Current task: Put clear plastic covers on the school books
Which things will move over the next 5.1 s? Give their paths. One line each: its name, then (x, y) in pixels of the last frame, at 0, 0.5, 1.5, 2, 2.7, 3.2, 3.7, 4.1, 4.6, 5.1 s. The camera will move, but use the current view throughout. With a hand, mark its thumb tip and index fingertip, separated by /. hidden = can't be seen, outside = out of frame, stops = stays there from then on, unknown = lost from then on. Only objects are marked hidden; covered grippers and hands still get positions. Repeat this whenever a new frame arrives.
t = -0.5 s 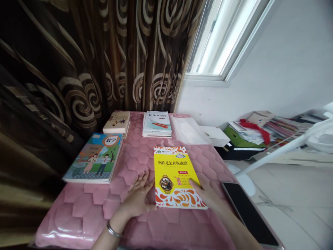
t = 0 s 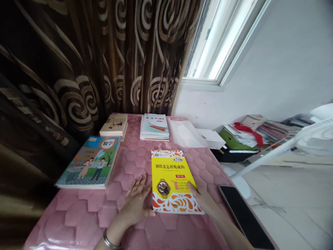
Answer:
yellow book with orange-patterned borders: (173, 180) (173, 180) (170, 192) (182, 206) (158, 194) stops
clear plastic book cover: (136, 176) (135, 175) (137, 171) (160, 164) (158, 155) (154, 156) stops
left hand: (155, 217)/(151, 184) (154, 218)/(151, 183) (153, 183)/(149, 173) (166, 184)/(163, 174) (145, 169)/(148, 161) (125, 190)/(129, 184) (125, 194)/(127, 185) (124, 194)/(128, 187) (126, 190)/(126, 185) (128, 190)/(127, 184)

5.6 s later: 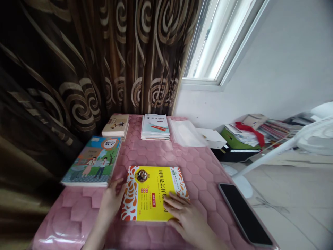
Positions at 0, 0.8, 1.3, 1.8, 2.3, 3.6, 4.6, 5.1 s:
clear plastic book cover: (155, 155) (155, 155) (155, 155) (155, 155) (155, 155) (155, 147) stops
left hand: (125, 184)/(125, 180) (131, 190)/(135, 181) (125, 220)/(140, 197) (130, 214)/(136, 209) (135, 178)/(135, 181) (138, 145)/(137, 145) (135, 161)/(133, 149) (134, 160)/(131, 150)
right hand: (169, 222)/(160, 206) (169, 219)/(161, 211) (169, 220)/(163, 211) (168, 220)/(162, 210) (167, 186)/(169, 196) (144, 175)/(143, 161) (142, 176)/(138, 166) (175, 160)/(180, 156)

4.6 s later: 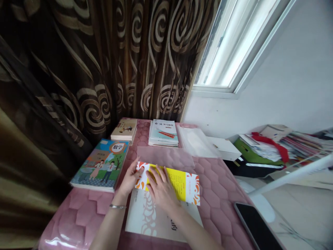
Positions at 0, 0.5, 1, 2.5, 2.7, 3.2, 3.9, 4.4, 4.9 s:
left hand: (143, 168)/(140, 155) (142, 167)/(138, 155) (144, 166)/(142, 165) (139, 171)/(137, 176) (139, 170)/(137, 176) (139, 170)/(137, 177) (141, 171)/(138, 179) (142, 173)/(142, 174) (142, 172)/(142, 175)
right hand: (149, 184)/(146, 173) (185, 170)/(190, 166) (188, 171)/(188, 172) (192, 174)/(190, 179) (191, 173)/(191, 181) (194, 176)/(192, 180) stops

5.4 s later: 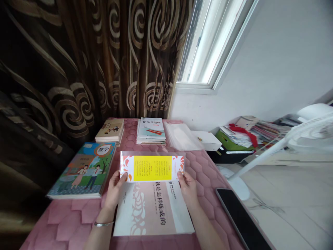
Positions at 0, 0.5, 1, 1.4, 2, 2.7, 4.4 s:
yellow book with orange-patterned borders: (153, 193) (153, 192) (153, 193) (153, 191) (152, 191) (153, 189) (157, 187)
clear plastic book cover: (152, 157) (153, 156) (153, 159) (152, 159) (151, 158) (152, 154) (132, 175)
left hand: (127, 174)/(127, 175) (127, 172)/(128, 175) (127, 173)/(128, 172) (127, 172)/(130, 173) (127, 174)/(128, 174) (127, 166)/(128, 167) (139, 202)/(139, 201)
right hand: (178, 173)/(175, 174) (178, 172)/(174, 172) (177, 173)/(175, 175) (177, 171)/(174, 172) (176, 172)/(173, 172) (180, 181)/(180, 181) (159, 159)/(155, 152)

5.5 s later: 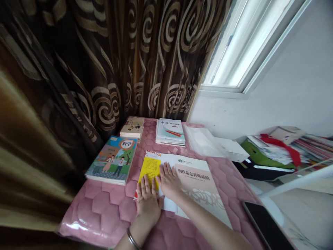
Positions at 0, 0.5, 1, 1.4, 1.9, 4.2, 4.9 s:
yellow book with orange-patterned borders: (176, 186) (176, 185) (176, 183) (177, 185) (179, 183) (168, 174) (168, 174)
clear plastic book cover: (149, 174) (149, 174) (149, 174) (152, 174) (153, 168) (168, 174) (168, 174)
left hand: (159, 194)/(153, 179) (163, 198)/(156, 182) (160, 192)/(157, 182) (147, 162)/(145, 160) (158, 146)/(157, 149) (160, 162)/(153, 155) (195, 217)/(192, 192)
right hand: (157, 175)/(161, 165) (144, 168)/(142, 162) (154, 164)/(153, 155) (167, 174)/(167, 164) (167, 173)/(167, 162) (185, 170)/(182, 169) (186, 178)/(180, 169)

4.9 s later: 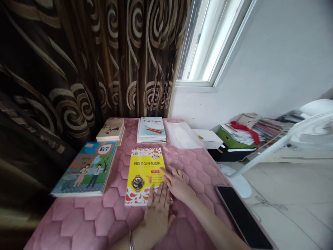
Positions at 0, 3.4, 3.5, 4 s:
left hand: (174, 213)/(171, 189) (143, 167)/(141, 165) (143, 168)/(142, 164) (147, 167)/(146, 161)
right hand: (165, 176)/(160, 168) (164, 179)/(162, 177) (163, 178)/(162, 176) (166, 170)/(159, 168)

